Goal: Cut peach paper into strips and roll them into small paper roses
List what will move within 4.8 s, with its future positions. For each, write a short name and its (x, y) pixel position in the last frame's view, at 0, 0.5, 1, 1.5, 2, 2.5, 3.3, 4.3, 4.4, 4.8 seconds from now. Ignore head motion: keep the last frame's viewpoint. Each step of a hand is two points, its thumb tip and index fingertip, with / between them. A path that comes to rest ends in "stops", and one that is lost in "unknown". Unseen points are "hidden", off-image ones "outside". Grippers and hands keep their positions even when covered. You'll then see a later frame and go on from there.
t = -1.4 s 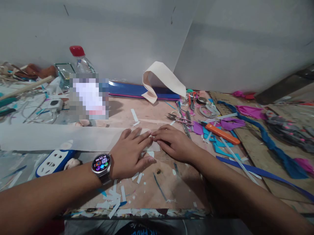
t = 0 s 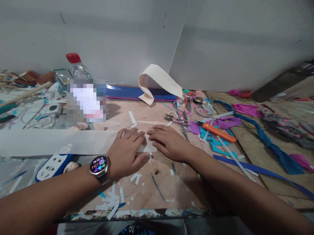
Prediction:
right hand: (153, 144)/(149, 142) (152, 143)/(146, 137) (162, 135)/(152, 133) (159, 140)/(148, 138) (161, 135)/(151, 127) (160, 137)/(151, 130) (153, 140)/(150, 141) (153, 140)/(149, 140) (153, 140)/(149, 140) (152, 143)/(146, 138)

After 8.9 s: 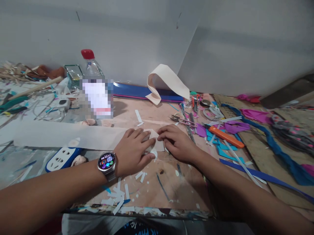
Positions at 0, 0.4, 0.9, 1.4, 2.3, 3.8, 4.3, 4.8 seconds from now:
right hand: (165, 139)/(157, 141) (165, 139)/(154, 139) (164, 139)/(152, 139) (164, 139)/(155, 141) (165, 134)/(157, 130) (161, 136)/(159, 134) (163, 138)/(154, 138) (164, 138)/(155, 138)

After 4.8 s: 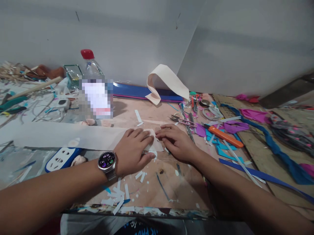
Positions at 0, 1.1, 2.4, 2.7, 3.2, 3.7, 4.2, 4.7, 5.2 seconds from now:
left hand: (156, 154)/(155, 140) (155, 155)/(153, 141) (155, 153)/(153, 132) (155, 153)/(155, 137) (155, 154)/(154, 137) (154, 150)/(150, 130) (152, 148)/(150, 133) (151, 147)/(150, 130) (152, 148)/(154, 133)
right hand: (164, 138)/(155, 138) (164, 139)/(155, 140) (166, 141)/(160, 146) (168, 141)/(164, 146) (166, 142)/(156, 145) (167, 144)/(161, 149) (165, 144)/(152, 141) (163, 139)/(159, 128) (159, 142)/(154, 135)

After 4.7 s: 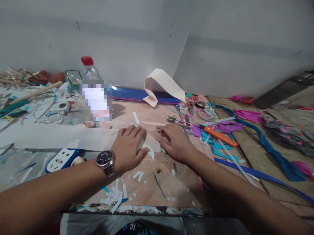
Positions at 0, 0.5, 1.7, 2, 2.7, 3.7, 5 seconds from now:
left hand: (148, 147)/(147, 131) (149, 148)/(151, 134) (150, 146)/(150, 135) (150, 146)/(149, 134) (153, 150)/(151, 136) (154, 149)/(150, 137) (152, 152)/(148, 143)
right hand: (160, 139)/(156, 129) (155, 142)/(151, 135) (154, 146)/(148, 142) (154, 146)/(148, 142) (154, 146)/(148, 142) (153, 145)/(148, 142) (162, 138)/(156, 133)

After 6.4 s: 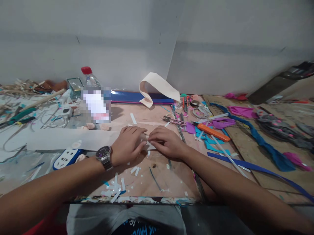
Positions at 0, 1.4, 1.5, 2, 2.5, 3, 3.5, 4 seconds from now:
left hand: (145, 142)/(147, 133) (153, 131)/(149, 135) stops
right hand: (151, 142)/(146, 143) (156, 133)/(153, 127) (156, 133)/(153, 127) (154, 133)/(152, 132) stops

